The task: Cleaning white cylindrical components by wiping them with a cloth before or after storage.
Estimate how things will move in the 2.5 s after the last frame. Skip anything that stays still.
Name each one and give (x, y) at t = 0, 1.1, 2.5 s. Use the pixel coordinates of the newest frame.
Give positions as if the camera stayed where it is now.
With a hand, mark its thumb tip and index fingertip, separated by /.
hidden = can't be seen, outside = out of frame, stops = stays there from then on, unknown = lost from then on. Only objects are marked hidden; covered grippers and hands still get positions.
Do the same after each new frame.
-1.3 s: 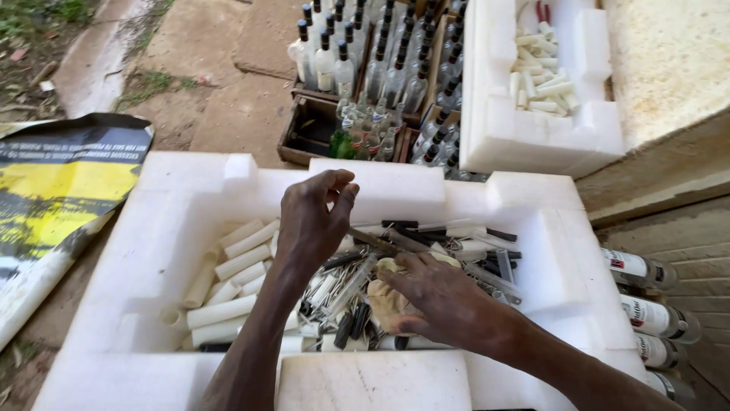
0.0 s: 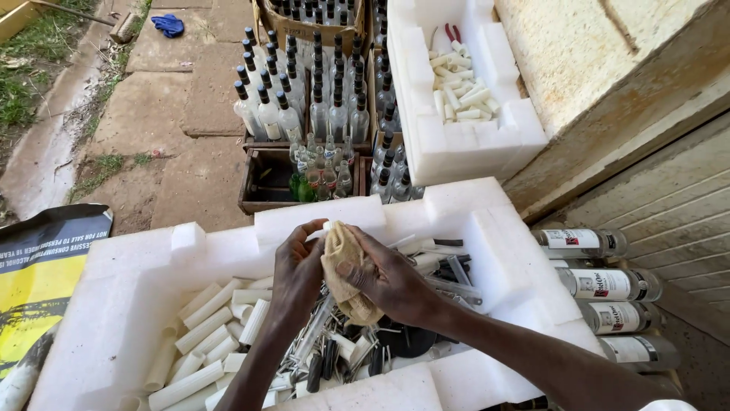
beige wiping cloth: (347, 272) (384, 241) (325, 289)
white plastic tube: (328, 229) (328, 254) hidden
left hand: (331, 231)/(334, 223) (326, 227)/(337, 217) (313, 229)/(323, 230)
right hand: (332, 268)/(335, 223) (390, 203)/(376, 202) (315, 259)/(309, 271)

